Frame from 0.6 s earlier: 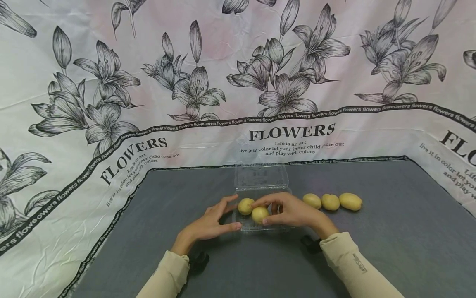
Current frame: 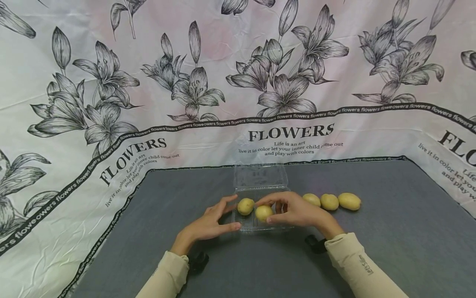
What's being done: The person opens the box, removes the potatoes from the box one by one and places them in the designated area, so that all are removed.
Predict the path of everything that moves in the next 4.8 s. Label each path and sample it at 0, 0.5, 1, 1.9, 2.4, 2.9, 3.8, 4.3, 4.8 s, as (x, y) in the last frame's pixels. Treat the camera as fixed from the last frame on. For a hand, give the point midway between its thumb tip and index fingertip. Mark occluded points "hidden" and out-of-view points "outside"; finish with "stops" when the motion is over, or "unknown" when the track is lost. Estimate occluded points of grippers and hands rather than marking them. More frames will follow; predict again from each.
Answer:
small yellow potato: (264, 214) (267, 211) (273, 208) (292, 205) (301, 206) (313, 210) (318, 217) stops
right hand: (265, 212) (268, 210) (273, 206) (293, 205) (302, 205) (313, 207) (318, 214) stops

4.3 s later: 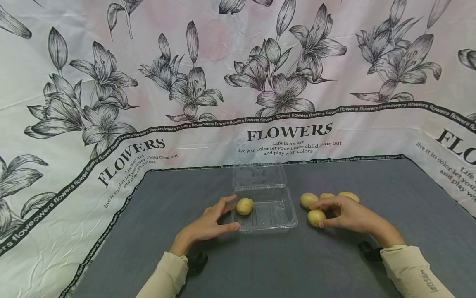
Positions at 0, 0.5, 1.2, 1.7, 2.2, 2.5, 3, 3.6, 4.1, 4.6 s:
right hand: (317, 215) (317, 216) (317, 215) (318, 214) (319, 210) (318, 208) (311, 203) (298, 204) (286, 204) (275, 205)

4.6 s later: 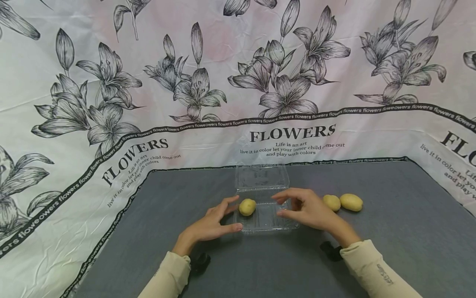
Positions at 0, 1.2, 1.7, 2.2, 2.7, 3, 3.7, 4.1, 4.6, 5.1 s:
right hand: (278, 206) (268, 206) (263, 205) (259, 204) (257, 202) (254, 203) (252, 203) (250, 203) (250, 203) (249, 208)

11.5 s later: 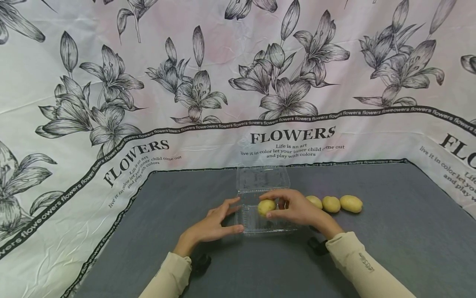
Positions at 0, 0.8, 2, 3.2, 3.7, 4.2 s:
small yellow potato: (267, 209) (276, 207) (298, 205) (314, 206) (322, 208) (330, 209)
right hand: (266, 207) (276, 206) (298, 203) (314, 204) (320, 204) (328, 206)

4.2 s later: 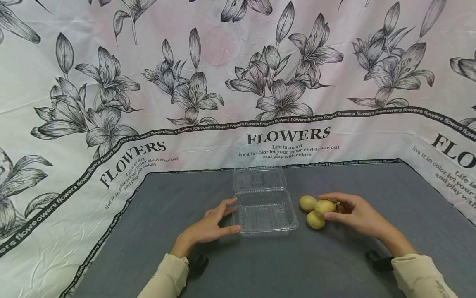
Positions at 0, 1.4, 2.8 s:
small yellow potato: (326, 209) (336, 217) (334, 219)
right hand: (324, 206) (334, 212) (333, 216)

